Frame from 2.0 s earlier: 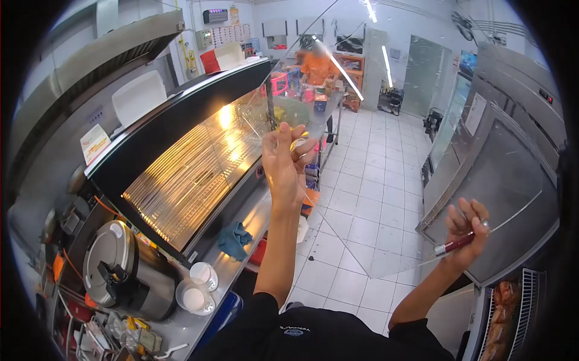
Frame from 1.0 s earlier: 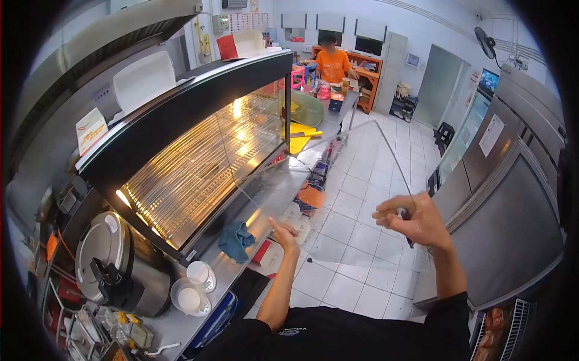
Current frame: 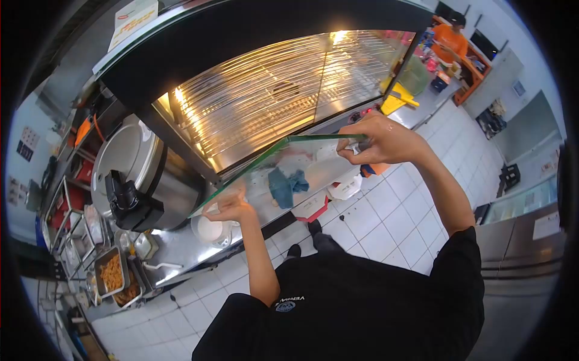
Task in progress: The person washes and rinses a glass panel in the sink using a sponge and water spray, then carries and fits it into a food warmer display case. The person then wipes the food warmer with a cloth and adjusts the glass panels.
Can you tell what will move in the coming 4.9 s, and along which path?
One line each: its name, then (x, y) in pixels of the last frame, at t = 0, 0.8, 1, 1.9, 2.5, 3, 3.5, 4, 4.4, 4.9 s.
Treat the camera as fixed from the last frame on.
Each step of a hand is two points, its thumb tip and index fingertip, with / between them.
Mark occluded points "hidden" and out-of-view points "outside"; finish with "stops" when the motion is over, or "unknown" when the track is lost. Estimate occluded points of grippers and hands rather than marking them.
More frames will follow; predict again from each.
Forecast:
glass panel with red handle: (282, 171) (288, 148) (301, 147) (316, 133) (285, 138) (286, 130) (291, 115) (281, 103) (281, 98) (286, 93)
left hand: (205, 213)/(223, 199) (311, 122)/(286, 76) (286, 145)/(281, 120) (304, 114)/(302, 107) (255, 151)/(243, 127) (227, 191)/(211, 206) (229, 170)/(227, 178) (217, 162)/(213, 167) (217, 150)/(209, 155) (216, 143)/(211, 148)
right hand: (348, 157)/(345, 150) (313, 136)/(304, 127) (311, 140)/(299, 122) (332, 130)/(339, 112) (316, 178)/(299, 187) (359, 118)/(353, 133) (343, 75)/(350, 90) (334, 70)/(340, 83) (333, 63)/(340, 74) (341, 58)/(345, 66)

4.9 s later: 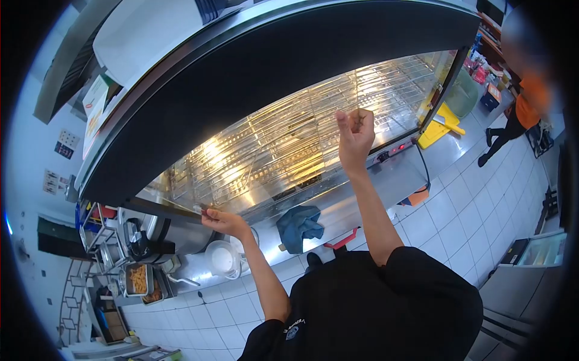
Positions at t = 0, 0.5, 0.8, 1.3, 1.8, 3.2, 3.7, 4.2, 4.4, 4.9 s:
glass panel with red handle: (270, 162) (274, 154) (273, 154) (270, 154) (271, 153) (258, 155) (295, 149) (320, 137) (313, 134) (302, 144)
glass panel with red handle: (389, 104) (389, 104) (389, 104) (389, 104) (389, 104) (380, 114) (370, 113) (347, 125) (343, 124) (333, 128)
left hand: (207, 211)/(207, 209) (206, 204)/(207, 204) (206, 202)/(207, 202) (205, 201)/(206, 200) (206, 200)/(207, 199) (197, 213)/(192, 216) (233, 196)/(230, 198) (262, 188)/(260, 182) (256, 191)/(254, 185) (272, 219)/(266, 216)
right hand: (338, 114)/(348, 119) (337, 108)/(353, 118) (336, 108)/(356, 117) (336, 107)/(356, 111) (335, 108)/(356, 111) (436, 96)/(442, 93) (430, 105)/(424, 101) (415, 110)/(404, 109) (405, 115)/(400, 111) (387, 169)/(382, 168)

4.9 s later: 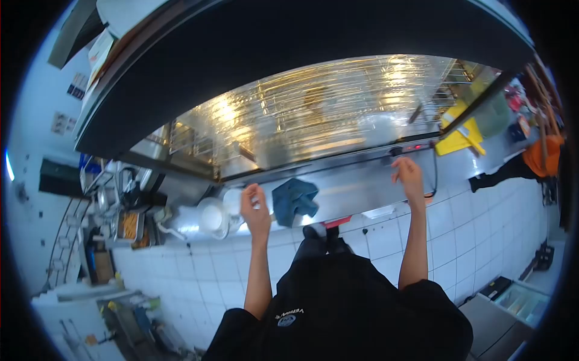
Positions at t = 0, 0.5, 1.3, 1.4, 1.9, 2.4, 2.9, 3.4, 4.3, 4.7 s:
blue cloth: (294, 200) (295, 203) (299, 186) (304, 187) (306, 188) hidden hidden hidden hidden hidden
left hand: (265, 191)/(259, 186) (291, 203)/(288, 196) (246, 284)/(241, 278) (233, 292)/(229, 287) (198, 288)/(200, 287) (194, 328)/(198, 328) (127, 286)/(130, 286) (122, 276)/(129, 278) (100, 218)/(103, 219) (105, 194)/(108, 192)
right hand: (395, 168)/(391, 165) (297, 194)/(295, 187) (284, 197)/(300, 181) (288, 206)/(301, 187) (272, 263)/(280, 264) (154, 268)/(156, 267) (165, 272)/(169, 270) (105, 257)/(108, 257) (94, 199)/(96, 199) (100, 190)/(102, 191)

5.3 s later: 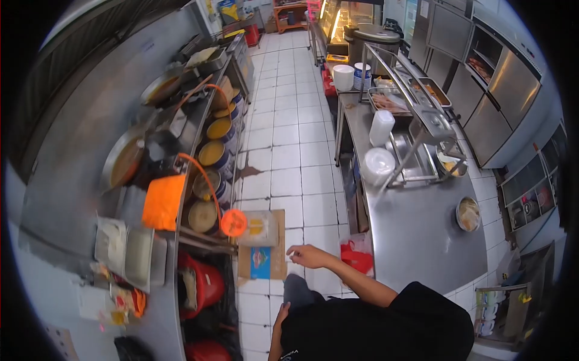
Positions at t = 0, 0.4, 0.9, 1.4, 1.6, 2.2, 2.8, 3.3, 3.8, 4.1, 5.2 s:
glass panel with red handle: hidden hidden (325, 12) (325, 12) (325, 12) (325, 12) (328, 12) (330, 12) (329, 12) (328, 12) (313, 18)
left hand: (289, 305)/(287, 305) (270, 214)/(270, 219) (277, 129)/(278, 133) (277, 84)/(278, 88) (290, 59)/(290, 62) (314, 16)/(314, 16) (323, 9)/(322, 9) (325, 7)/(323, 10) (325, 7)/(323, 9) (326, 8)/(324, 11) (311, 8)/(312, 11)
right hand: (295, 259)/(292, 255) (321, 195)/(324, 194) (312, 102)/(313, 106) (308, 52)/(309, 53) (315, 28)/(320, 29) (322, 14)/(327, 11) (325, 13)/(329, 13) (329, 13)/(329, 15) (330, 11)/(330, 13) (329, 9)/(330, 11) (301, 23)/(302, 25)

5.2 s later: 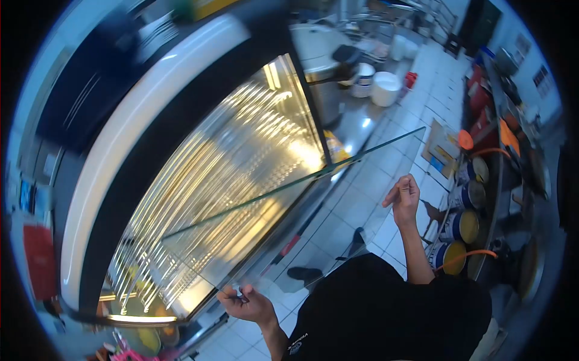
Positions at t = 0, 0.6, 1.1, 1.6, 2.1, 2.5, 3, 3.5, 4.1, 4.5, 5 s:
glass panel with red handle: (308, 230) (465, 91) (471, 73) (458, 45) (424, 29) (405, 27) (402, 23) (403, 24) (406, 20) (415, 26) hidden
left hand: (246, 288)/(238, 297) (435, 85)/(427, 89) (456, 54)/(448, 56) (438, 41)/(434, 44) (406, 35)/(404, 39) (393, 35)/(391, 39) (391, 34)/(392, 36) (391, 36)/(391, 37) (392, 35)/(391, 36) (435, 41)/(431, 44) (424, 87)/(422, 93)
right hand: (406, 178)/(399, 186) (485, 127)/(480, 130) (502, 112)/(498, 114) (480, 63)/(479, 66) (428, 33)/(428, 36) (399, 28)/(400, 31) (395, 26)/(396, 28) (394, 28)/(394, 29) (396, 26)/(397, 27) (427, 52)/(427, 53) (418, 94)/(415, 94)

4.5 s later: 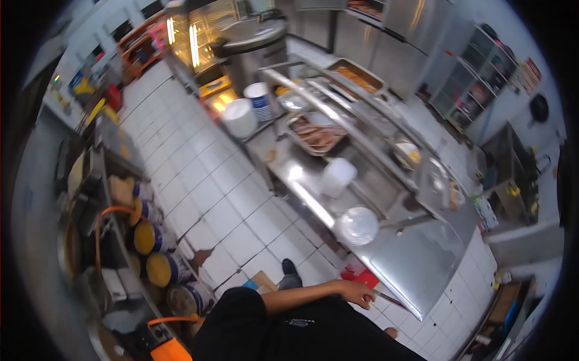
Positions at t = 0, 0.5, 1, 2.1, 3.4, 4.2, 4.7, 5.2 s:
glass panel with red handle: hidden (182, 43) (182, 43) (183, 37) (186, 37) (161, 61) (154, 106) (165, 193)
left hand: (370, 304)/(373, 296) (244, 187)/(244, 190) (174, 215)/(176, 223) (170, 40)/(171, 40) (174, 26)/(174, 30) (156, 38)/(158, 43) (161, 67)/(164, 73) (183, 147)/(191, 154)
right hand: (395, 322)/(394, 324) (290, 240)/(295, 240) (210, 157)/(212, 158) (182, 44)/(187, 42) (185, 39)/(190, 40) (147, 91)/(150, 94) (134, 151)/(135, 156) (136, 238)/(138, 240)

